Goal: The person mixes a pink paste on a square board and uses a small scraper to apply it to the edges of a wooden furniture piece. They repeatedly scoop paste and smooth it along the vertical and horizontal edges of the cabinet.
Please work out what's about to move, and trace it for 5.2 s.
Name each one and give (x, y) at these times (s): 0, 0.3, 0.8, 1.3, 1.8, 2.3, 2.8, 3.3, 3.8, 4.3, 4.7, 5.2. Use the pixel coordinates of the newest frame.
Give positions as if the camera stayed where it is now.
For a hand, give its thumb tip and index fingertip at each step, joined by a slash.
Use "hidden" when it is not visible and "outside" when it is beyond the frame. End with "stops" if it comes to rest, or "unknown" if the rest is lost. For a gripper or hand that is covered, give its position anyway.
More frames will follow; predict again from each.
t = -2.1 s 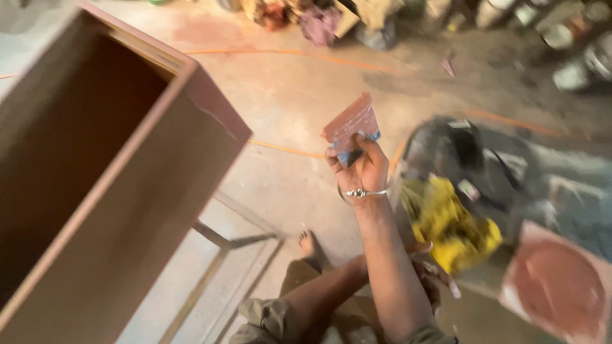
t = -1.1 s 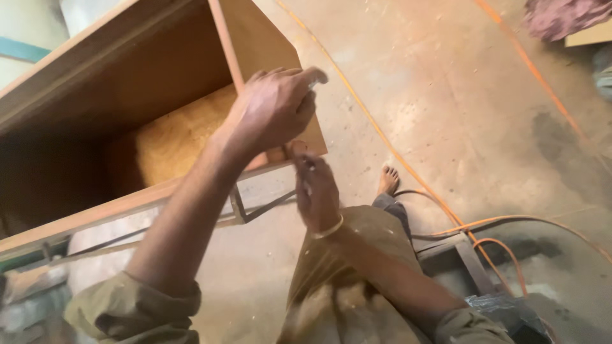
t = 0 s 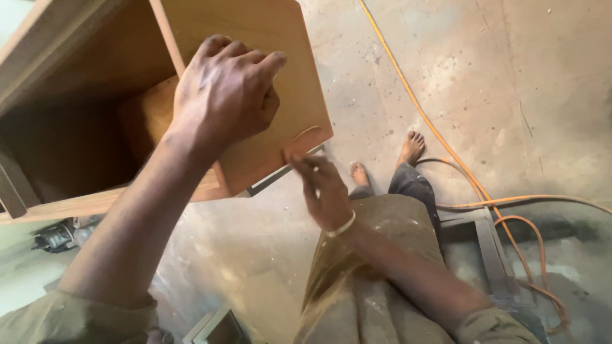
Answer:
paste-covered card scraper: (292, 158) (329, 129) (250, 197) (326, 141) (324, 137) (323, 26) (321, 35) (310, 39) (314, 53) (326, 41) (331, 115) (341, 110)
thin second scraper card: hidden hidden (269, 64) (272, 80) (275, 95) hidden hidden hidden hidden hidden hidden hidden
left hand: (264, 86)/(274, 66) (262, 86)/(278, 58) (262, 82)/(289, 50) (277, 94)/(289, 61) (273, 89)/(295, 60) (283, 13)/(279, 0) (283, 24)/(275, 16) (293, 19)/(280, 17) (297, 10)/(289, 8) (296, 11)/(287, 19) (296, 4)/(292, 8) (297, 10)/(289, 10)
right hand: (320, 173)/(308, 159) (336, 136)/(334, 136) (301, 205)/(276, 183) (331, 166)/(329, 150) (333, 140)/(328, 136) (337, 39)/(328, 22) (333, 51)/(319, 40) (331, 46)/(311, 35) (334, 61)/(310, 47) (337, 62)/(322, 44) (347, 108)/(329, 97) (349, 119)/(331, 101)

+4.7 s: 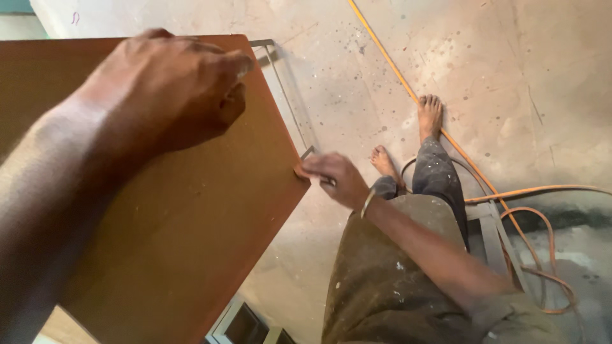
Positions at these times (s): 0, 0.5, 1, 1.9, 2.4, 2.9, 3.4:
paste-covered card scraper: (302, 170) (314, 157) (311, 194) (308, 184) (283, 233) (241, 289) (176, 95)
left hand: (219, 86)/(218, 82) (224, 89)/(216, 83) (213, 81)/(223, 71) (217, 76)/(226, 54) (208, 137)/(204, 125) (102, 165)/(107, 118) (28, 255)/outside
right hand: (320, 158)/(296, 151) (325, 166)/(300, 148) (330, 188)/(311, 177) (321, 179)/(303, 168) (306, 235)/(289, 217) (270, 286)/(250, 273) (211, 118)/(149, 92)

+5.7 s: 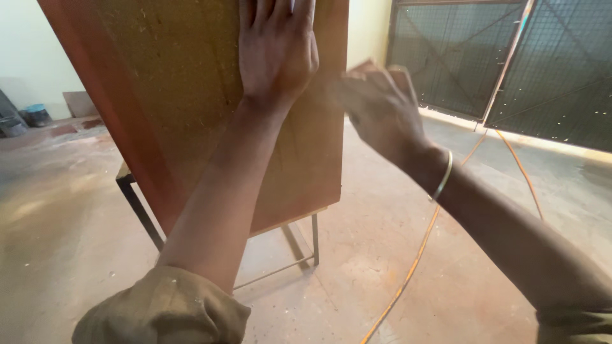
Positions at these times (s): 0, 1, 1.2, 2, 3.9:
paste-covered card scraper: (361, 73) (354, 65) outside (349, 105) (312, 262)
left hand: (295, 18)/outside (288, 14)/outside (291, 12)/outside (292, 63)/(307, 21) (300, 113)/(315, 87)
right hand: (357, 93)/(341, 81) (368, 73)/(363, 41) (381, 33)/outside (360, 133)/(353, 94) (328, 271)/(316, 259)

